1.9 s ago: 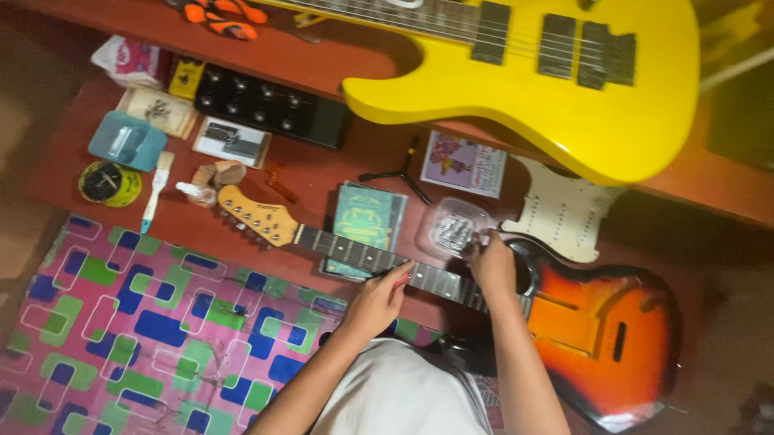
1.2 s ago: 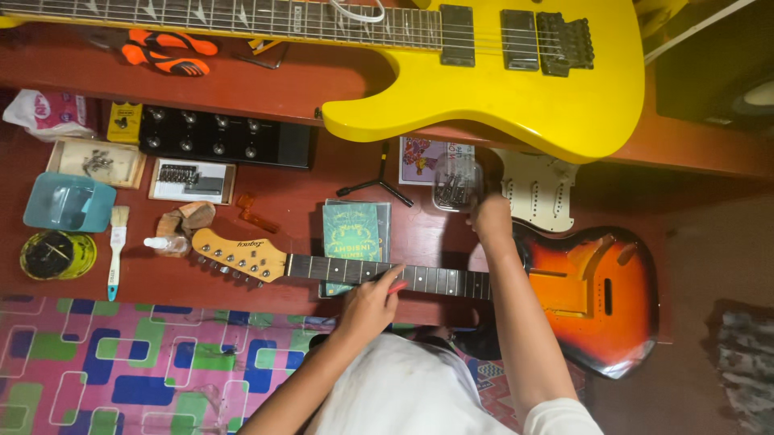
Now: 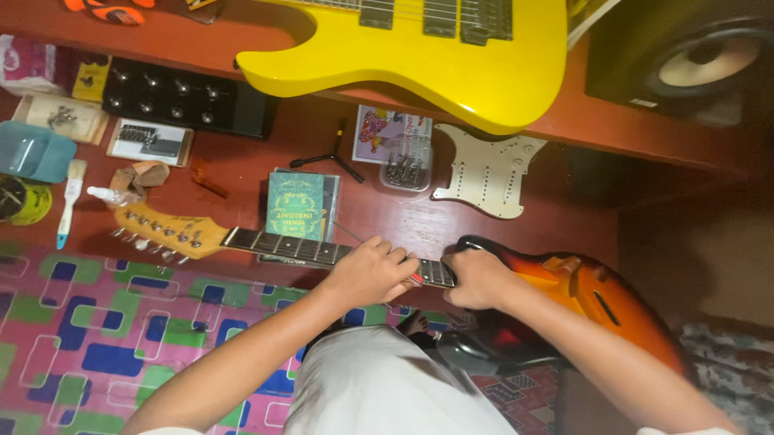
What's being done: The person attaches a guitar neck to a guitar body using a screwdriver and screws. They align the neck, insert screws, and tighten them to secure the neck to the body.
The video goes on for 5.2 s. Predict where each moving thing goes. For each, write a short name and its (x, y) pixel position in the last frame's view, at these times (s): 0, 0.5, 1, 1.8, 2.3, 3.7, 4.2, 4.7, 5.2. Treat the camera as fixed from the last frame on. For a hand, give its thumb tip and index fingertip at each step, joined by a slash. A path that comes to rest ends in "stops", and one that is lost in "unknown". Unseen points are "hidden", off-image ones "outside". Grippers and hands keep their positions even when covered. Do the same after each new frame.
sunburst electric guitar with black back: (481, 288) (483, 281) (478, 268) (481, 261) (487, 261) (484, 264) (470, 266) stops
red-handled screwdriver: (411, 278) (422, 267) (421, 250) (414, 240) (410, 238) (412, 245) (402, 247) stops
left hand: (414, 282)/(411, 260) (415, 273)/(416, 259) (416, 273)/(425, 249) (404, 255)/(410, 250) (414, 257)/(407, 241) (418, 272)/(406, 246) (408, 274)/(394, 250) stops
right hand: (440, 293)/(452, 281) (455, 280)/(460, 274) (480, 295)/(460, 282) (429, 264)/(434, 250) (442, 248)/(442, 233) (425, 276)/(439, 250) (464, 210)/(475, 209) (479, 196)/(484, 211) (479, 202)/(482, 211)

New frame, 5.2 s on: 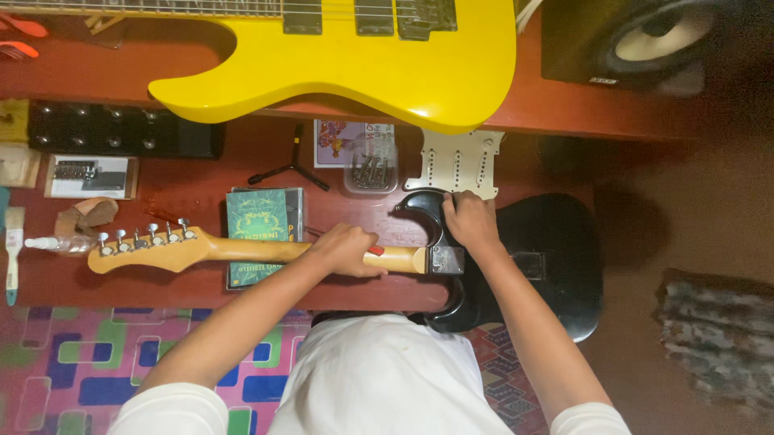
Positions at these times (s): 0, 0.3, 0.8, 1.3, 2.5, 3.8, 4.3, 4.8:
red-handled screwdriver: (374, 250) (373, 248) (362, 250) (368, 248) (517, 254) (500, 248) (503, 257) (504, 254)
left hand: (382, 275)/(367, 251) (382, 273)/(367, 249) (375, 257)/(363, 246) (378, 256)/(367, 245) (457, 275)/(460, 262) (511, 257)/(506, 249) (527, 261)/(520, 257) (527, 261)/(517, 246)
right hand: (447, 196)/(453, 202) (443, 198)/(452, 189) (390, 285)/(385, 241) (400, 267)/(389, 242) (512, 252)/(499, 255) (498, 257)/(498, 252) (491, 268)/(498, 254) (491, 260)/(496, 246)

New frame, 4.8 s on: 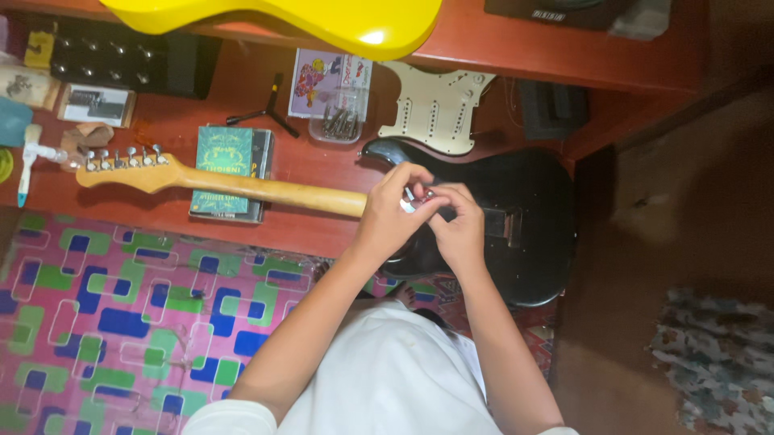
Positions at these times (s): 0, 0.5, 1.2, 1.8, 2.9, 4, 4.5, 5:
left hand: (442, 201)/(429, 182) (435, 199)/(440, 185) (437, 191)/(440, 177) (425, 201)/(416, 186) (441, 196)/(440, 182) (441, 196)/(431, 168) (430, 188)/(435, 176) (443, 193)/(429, 179)
right hand: (422, 207)/(427, 192) (430, 208)/(443, 177) (425, 197)/(445, 170) (413, 205)/(429, 190) (424, 199)/(436, 172) (421, 203)/(422, 185) (430, 200)/(442, 159) (425, 201)/(429, 179)

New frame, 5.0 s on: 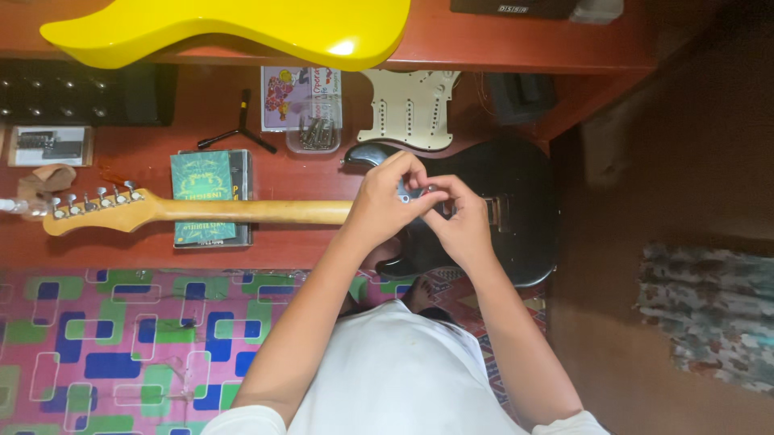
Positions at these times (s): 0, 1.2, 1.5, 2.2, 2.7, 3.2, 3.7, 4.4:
red-handled screwdriver: (431, 190) (416, 209) (423, 210) (424, 213) (424, 214) (430, 202) (422, 199) (413, 199)
left hand: (440, 197)/(425, 185) (406, 222)/(407, 219) (406, 221)/(405, 219) (416, 223)/(410, 216) (410, 221)/(407, 217) (418, 218)/(406, 217) (416, 221)/(408, 218) (411, 224)/(407, 217)
right hand: (420, 205)/(422, 184) (430, 198)/(421, 189) (433, 205)/(427, 200) (443, 191)/(446, 197) (440, 214)/(430, 206) (442, 196)/(438, 187) (433, 182)/(431, 178) (428, 184)/(423, 179)

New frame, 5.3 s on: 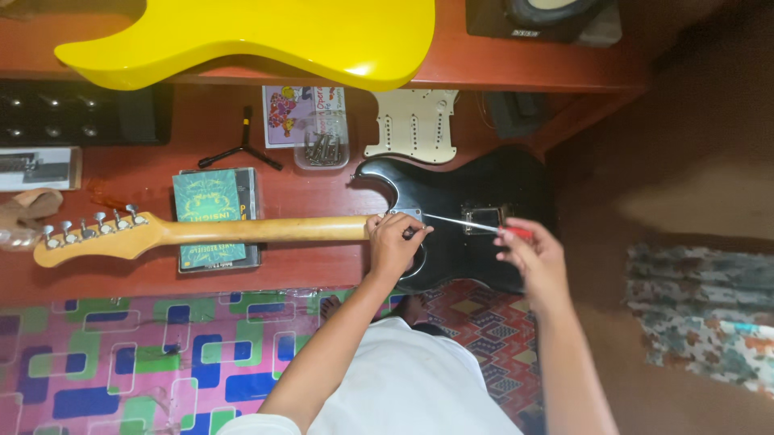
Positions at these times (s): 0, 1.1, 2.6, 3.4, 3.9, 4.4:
red-handled screwdriver: (493, 228) (481, 216) (455, 197) (453, 206) (369, 207) (250, 193)
left hand: (430, 230)/(425, 228) (425, 231)/(426, 226) (465, 202)/(469, 181) (465, 204)/(448, 201) (386, 200)/(364, 199) (255, 187)/(240, 182)
right hand: (504, 236)/(509, 219) (484, 211)/(479, 209) (452, 210)/(467, 176) (422, 236)/(425, 232) (423, 213)/(417, 206) (317, 166)/(318, 165)

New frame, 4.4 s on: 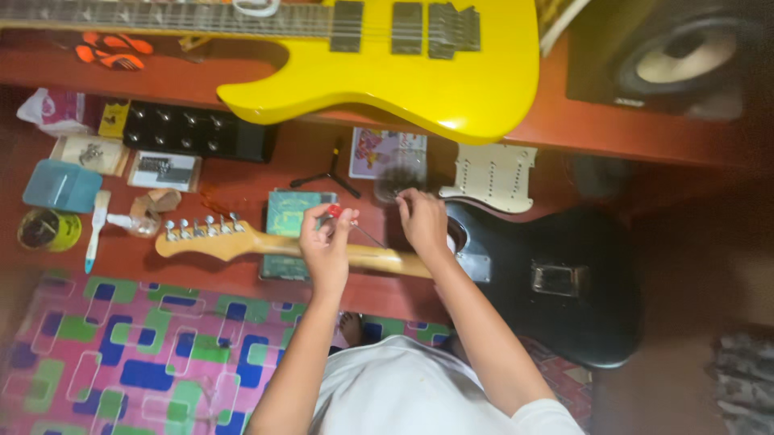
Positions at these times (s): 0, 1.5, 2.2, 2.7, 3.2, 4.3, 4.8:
red-handled screwdriver: (342, 217) (538, 247) (530, 247) (525, 247) (515, 238) (526, 237) (525, 240)
clear plastic tub of screws: (399, 185) (387, 204) stops
left hand: (348, 213)/(335, 207) (478, 270)/(483, 251) (533, 244)/(549, 231) (537, 246)/(543, 237) (524, 244)/(532, 232) (539, 245)/(537, 233) (529, 243)/(544, 232)
right hand: (399, 199)/(400, 198) (543, 239)/(528, 245) (513, 246)/(511, 252) (517, 251)/(520, 251) (504, 245)/(511, 237) (514, 248)/(521, 237) (517, 246)/(532, 229)

